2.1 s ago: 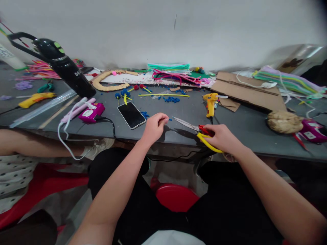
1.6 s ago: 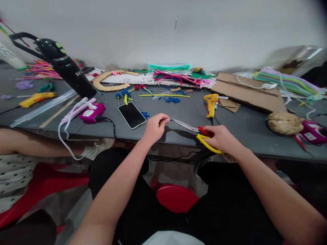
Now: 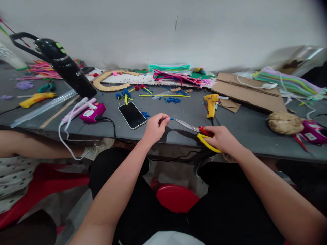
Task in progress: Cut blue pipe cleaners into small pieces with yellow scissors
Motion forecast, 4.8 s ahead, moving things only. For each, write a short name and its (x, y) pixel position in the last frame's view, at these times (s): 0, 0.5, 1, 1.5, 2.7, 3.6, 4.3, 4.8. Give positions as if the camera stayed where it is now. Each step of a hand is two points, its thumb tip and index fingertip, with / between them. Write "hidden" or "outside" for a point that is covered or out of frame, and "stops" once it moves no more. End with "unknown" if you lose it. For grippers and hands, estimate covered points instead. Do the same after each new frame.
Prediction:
scissors with yellow and red handles: (199, 132) (200, 131) (201, 133) (199, 133) (201, 133) (202, 125) (204, 129) (203, 129)
small blue pipe cleaner piece: (172, 119) (171, 119) (171, 119) (172, 122) (171, 122) (173, 116) (175, 113) (175, 114)
left hand: (169, 119)/(169, 121) (169, 120)/(169, 123) (167, 119)/(169, 122) (167, 120)/(170, 124) (167, 121)/(169, 124) (171, 115)/(171, 121) (174, 112)/(172, 119) (174, 112)/(171, 119)
right hand: (202, 138)/(206, 138) (200, 138)/(206, 139) (201, 139)/(207, 139) (202, 139)/(206, 139) (203, 139)/(209, 139) (202, 133)/(208, 132) (205, 137)/(212, 137) (205, 137)/(209, 137)

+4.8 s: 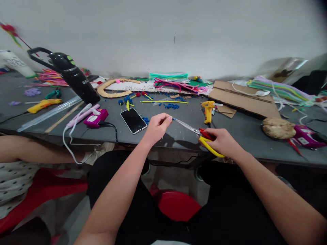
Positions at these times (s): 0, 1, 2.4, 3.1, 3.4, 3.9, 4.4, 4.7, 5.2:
scissors with yellow and red handles: (200, 134) (201, 134) (203, 134) (203, 134) (202, 134) (201, 136) (202, 137) (206, 130) (202, 134)
right hand: (202, 141)/(206, 141) (203, 142)/(207, 142) (206, 141)/(207, 140) (204, 141)/(207, 140) (205, 141)/(205, 139) (202, 141)/(208, 144) (202, 142)/(207, 144) (203, 138)/(213, 140) (201, 142)/(211, 142)

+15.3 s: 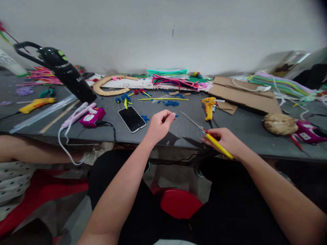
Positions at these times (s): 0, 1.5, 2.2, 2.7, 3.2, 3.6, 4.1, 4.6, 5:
scissors with yellow and red handles: (206, 133) (203, 132) (204, 131) (204, 132) (205, 130) (206, 130) (195, 127) (199, 131) (200, 132)
left hand: (176, 115)/(175, 121) (175, 111)/(175, 122) (175, 111)/(174, 121) (176, 112)/(174, 122) (147, 115)/(143, 119) (143, 108)/(138, 114) (161, 104)/(162, 103) (173, 105)/(174, 105) (174, 105)/(173, 106)
right hand: (201, 142)/(210, 144) (202, 138)/(211, 141) (203, 139)/(212, 140) (206, 139)/(210, 140) (206, 137)/(213, 140) (206, 137)/(213, 139) (194, 132)/(201, 130) (197, 136)/(206, 135) (197, 137)/(207, 136)

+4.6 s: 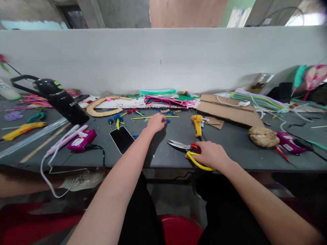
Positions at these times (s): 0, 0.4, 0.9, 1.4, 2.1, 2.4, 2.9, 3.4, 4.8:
scissors with yellow and red handles: (190, 149) (191, 150) (195, 157) (201, 170) (198, 157) (197, 159) (197, 159) (197, 160) (204, 144)
small blue pipe cleaner piece: hidden hidden (164, 119) (156, 141) (162, 145) (164, 147) (165, 147) (165, 145) (161, 143)
left hand: (164, 123)/(165, 123) (166, 123)/(165, 124) (163, 121)/(164, 120) (156, 143)/(156, 142) (159, 146)/(160, 147) (161, 147)/(162, 148) (161, 147)/(163, 149) (161, 146)/(163, 148) (157, 144)/(159, 145)
right hand: (188, 154)/(198, 152) (189, 156)/(199, 154) (193, 167)/(203, 159) (199, 179)/(209, 182) (198, 168)/(207, 165) (197, 168)/(204, 164) (196, 169)/(203, 164) (196, 171)/(205, 170) (203, 158)/(206, 143)

